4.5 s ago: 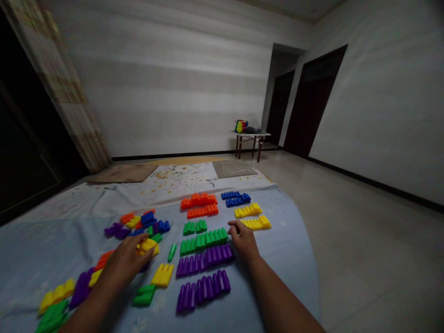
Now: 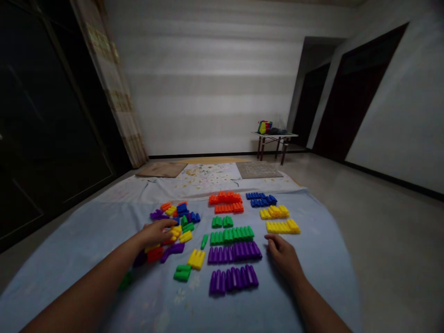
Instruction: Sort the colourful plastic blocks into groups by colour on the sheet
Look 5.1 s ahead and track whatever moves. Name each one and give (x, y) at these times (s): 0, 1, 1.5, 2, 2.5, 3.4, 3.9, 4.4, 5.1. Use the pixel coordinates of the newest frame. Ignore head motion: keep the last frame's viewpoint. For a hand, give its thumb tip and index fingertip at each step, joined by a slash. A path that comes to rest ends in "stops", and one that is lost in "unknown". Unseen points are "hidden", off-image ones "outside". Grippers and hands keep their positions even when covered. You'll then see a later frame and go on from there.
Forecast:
yellow three-peg block: hidden (189, 239) (236, 212) (279, 219) (273, 221) (282, 223) stops
yellow two-peg block: hidden hidden (179, 227) (179, 227) (179, 227) (178, 229) (174, 232) (194, 210) (240, 218)
right hand: (269, 241)/(263, 238) (269, 239)/(264, 237) (297, 231)/(291, 228) (306, 232)/(299, 230) (305, 234)/(299, 231) (302, 238)/(299, 234) (300, 236)/(294, 233) (284, 242)/(277, 237) (272, 250)/(265, 247)

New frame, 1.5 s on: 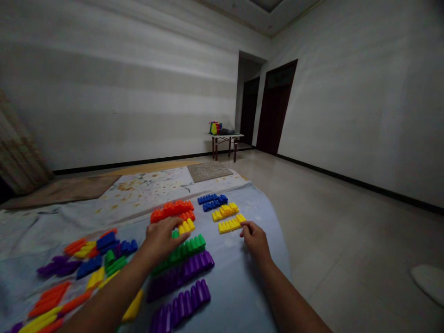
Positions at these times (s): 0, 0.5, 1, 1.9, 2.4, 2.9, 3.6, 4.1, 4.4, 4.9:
yellow three-peg block: (186, 227) (232, 219) (227, 223) (235, 222) stops
yellow two-peg block: (96, 277) (96, 277) (96, 277) (97, 279) (91, 286) (124, 243) (191, 232) (224, 226) stops
left hand: (187, 235)/(183, 224) (234, 225)/(230, 215) (229, 225)/(223, 215) (100, 283)/(103, 273) (90, 293)/(97, 278) (143, 243)/(136, 236) (229, 228)/(224, 221) (192, 221)/(190, 219) (129, 269)/(132, 262) (100, 297)/(109, 287)
right hand: (245, 228)/(241, 226) (253, 226)/(248, 225) (252, 228)/(248, 227) (250, 232)/(248, 229) (248, 231)/(244, 229) (235, 243)/(229, 240) (225, 256)/(219, 254) (225, 253)/(219, 252) (225, 255)/(220, 253) (216, 254)/(211, 248)

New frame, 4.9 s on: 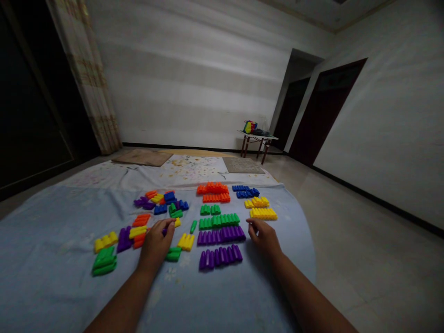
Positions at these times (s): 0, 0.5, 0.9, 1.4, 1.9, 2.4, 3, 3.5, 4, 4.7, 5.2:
yellow three-prong block: (186, 241) (183, 240) (185, 236) (266, 206) (269, 209) stops
left hand: (174, 224)/(176, 221) (176, 225)/(178, 223) (179, 226)/(180, 224) (179, 225)/(180, 224) (180, 225)/(180, 224) (178, 227)/(182, 226) (177, 232)/(182, 228) (176, 231)/(178, 227) (175, 231)/(177, 228) (188, 227)/(187, 226) (182, 228)/(189, 222)
right hand: (250, 227)/(244, 222) (186, 249)/(189, 238) (187, 245)/(187, 226) (270, 212)/(264, 201) (276, 215)/(268, 205) (249, 218)/(243, 213) (245, 229)/(241, 223) (250, 224)/(245, 221) (245, 226)/(243, 224) (247, 223)/(244, 221) (247, 223)/(243, 222)

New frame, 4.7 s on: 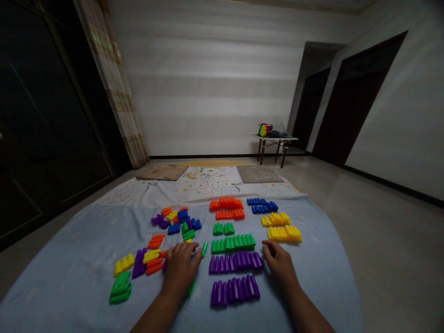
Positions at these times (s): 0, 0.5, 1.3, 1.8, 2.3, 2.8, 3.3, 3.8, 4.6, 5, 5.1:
green single-peg block: (204, 249) (201, 253) (214, 243) (214, 245) (214, 247) (214, 247) hidden hidden hidden hidden hidden
green two-peg block: (190, 288) (190, 288) (190, 288) (190, 288) (190, 288) (186, 281) (216, 243) (216, 245) stops
wide short yellow block: (124, 264) (124, 264) (124, 264) (124, 264) (124, 264) (124, 264) (124, 264) (124, 264) (133, 271) (136, 274) (143, 273)
green plastic block: (122, 279) (122, 279) (122, 279) (122, 279) (122, 279) (122, 279) (122, 279) (122, 279) (129, 286) (131, 288) (140, 287)
green two-prong block: (120, 294) (120, 294) (120, 294) (120, 294) (120, 294) (120, 294) (120, 294) (120, 294) (120, 294) (128, 310) (139, 306)
wide purple block: (139, 263) (139, 263) (139, 263) (139, 263) (139, 263) (139, 263) (139, 263) (139, 263) (139, 263) (148, 266) (153, 261)
long yellow block: (151, 255) (151, 255) (151, 255) (151, 255) (151, 255) (151, 255) (151, 255) (151, 255) (151, 255) (159, 252) (164, 247)
long orange block: (155, 266) (155, 266) (155, 266) (155, 266) (155, 266) (155, 266) (155, 266) (155, 266) (155, 266) (163, 260) (169, 253)
left hand: (200, 251)/(199, 248) (194, 250)/(202, 242) (214, 250)/(219, 230) (217, 248)/(218, 229) (192, 273)/(182, 276) (184, 293)/(187, 271) (211, 249)/(215, 231) (212, 246)/(212, 231) (132, 260)/(136, 256) (129, 264)/(138, 261) (131, 264)/(143, 259)

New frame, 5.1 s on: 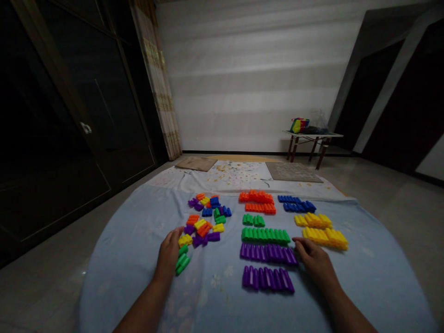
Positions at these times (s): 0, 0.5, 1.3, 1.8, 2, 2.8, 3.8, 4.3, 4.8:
wide short yellow block: (185, 240) (205, 229) (225, 236) (237, 240) (236, 243) (231, 245) (306, 222) (315, 226) (320, 231)
green plastic block: (182, 251) (207, 246) stops
green two-prong block: (182, 265) (205, 259) stops
long orange block: (205, 229) (213, 222) stops
left hand: (176, 231)/(184, 230) (197, 219)/(206, 215) unknown
right hand: (296, 243)/(292, 241) (297, 243)/(292, 241) (296, 240)/(290, 239) (297, 241)/(290, 239) (297, 241)/(290, 239) (255, 247)/(249, 237) (309, 229)/(298, 212) (324, 236)/(310, 219) (338, 223)/(325, 210)

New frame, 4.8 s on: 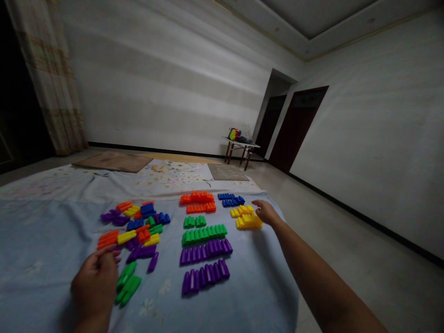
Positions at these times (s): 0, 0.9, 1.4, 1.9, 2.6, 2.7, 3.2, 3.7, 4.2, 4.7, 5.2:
green plastic block: (126, 274) (126, 274) (126, 274) (122, 283) (136, 270) (152, 258) (160, 262) (198, 229) (220, 229) stops
left hand: (109, 256)/(115, 249) (110, 256)/(115, 250) (91, 262)/(100, 253) (89, 264)/(98, 254) (91, 263)/(100, 254) (92, 262)/(102, 253) (93, 261)/(102, 253) (95, 261)/(102, 251) stops
right hand: (259, 212)/(251, 204) (263, 216)/(257, 211) (190, 241)/(178, 239) (130, 289)/(120, 287) (138, 275)/(133, 264) (150, 265)/(150, 254) (162, 275)/(146, 261) (196, 241)/(189, 223) (222, 235)/(214, 221) (229, 227)/(221, 214) (229, 230)/(223, 223)

